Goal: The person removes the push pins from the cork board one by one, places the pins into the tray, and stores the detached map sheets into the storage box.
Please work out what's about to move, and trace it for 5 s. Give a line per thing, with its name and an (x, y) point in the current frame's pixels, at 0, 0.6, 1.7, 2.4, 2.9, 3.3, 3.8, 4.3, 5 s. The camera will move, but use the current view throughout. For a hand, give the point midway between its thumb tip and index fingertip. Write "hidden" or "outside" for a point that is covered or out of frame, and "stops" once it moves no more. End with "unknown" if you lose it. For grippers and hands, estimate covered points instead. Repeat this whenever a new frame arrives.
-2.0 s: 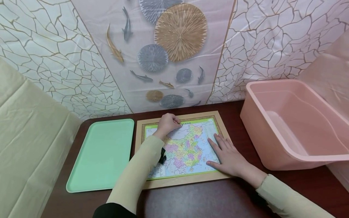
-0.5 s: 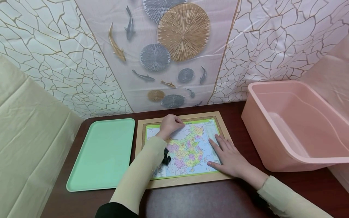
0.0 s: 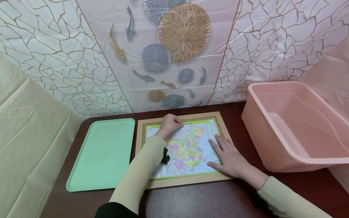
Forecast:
small push pin: (183, 125) (182, 125) (180, 122) (176, 122) (172, 120) (165, 119) (154, 118) (144, 119) (128, 123)
left hand: (186, 125) (186, 125) (183, 121) (179, 120) (176, 118) (169, 117) (158, 116) (148, 117) (132, 121)

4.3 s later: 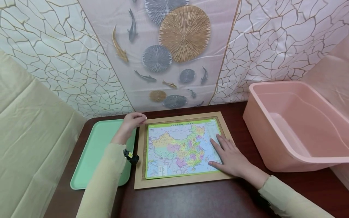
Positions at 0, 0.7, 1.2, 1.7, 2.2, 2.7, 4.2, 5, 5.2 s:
small push pin: (146, 119) (130, 123) (125, 130) (123, 136) (121, 140) (122, 140) (123, 141) hidden hidden
left hand: (150, 117) (134, 121) (130, 127) (127, 133) (126, 137) (127, 138) (126, 131) (135, 125) (137, 124)

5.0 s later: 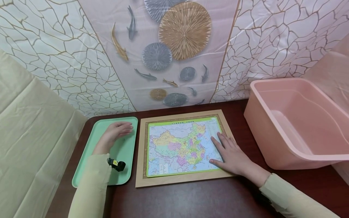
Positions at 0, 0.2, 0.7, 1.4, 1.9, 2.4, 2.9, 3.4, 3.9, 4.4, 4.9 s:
left hand: (135, 123) (138, 123) (143, 123) (148, 122) (151, 120) (152, 122) (152, 125) (153, 128) (154, 131) stops

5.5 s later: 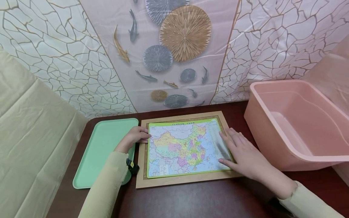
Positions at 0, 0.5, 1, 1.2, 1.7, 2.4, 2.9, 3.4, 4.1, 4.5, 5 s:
green-bordered map of China: (188, 147) (188, 147) (188, 147) (188, 147) (188, 147) (188, 147) (188, 147) (188, 146) (187, 145) (185, 142) (183, 137)
left hand: (154, 133) (154, 133) (154, 133) (154, 133) (154, 133) (154, 133) (155, 133) (155, 132) (154, 131) (152, 128) (149, 122)
right hand: (222, 145) (236, 137) (267, 129) (278, 129) (304, 130) (322, 138) (324, 142) (322, 145) stops

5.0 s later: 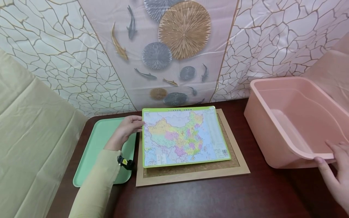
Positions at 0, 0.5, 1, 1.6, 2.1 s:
green-bordered map of China: (183, 136) (183, 129) (188, 120) (204, 109) (225, 108)
left hand: (149, 121) (146, 115) (147, 108) (158, 98) (176, 95)

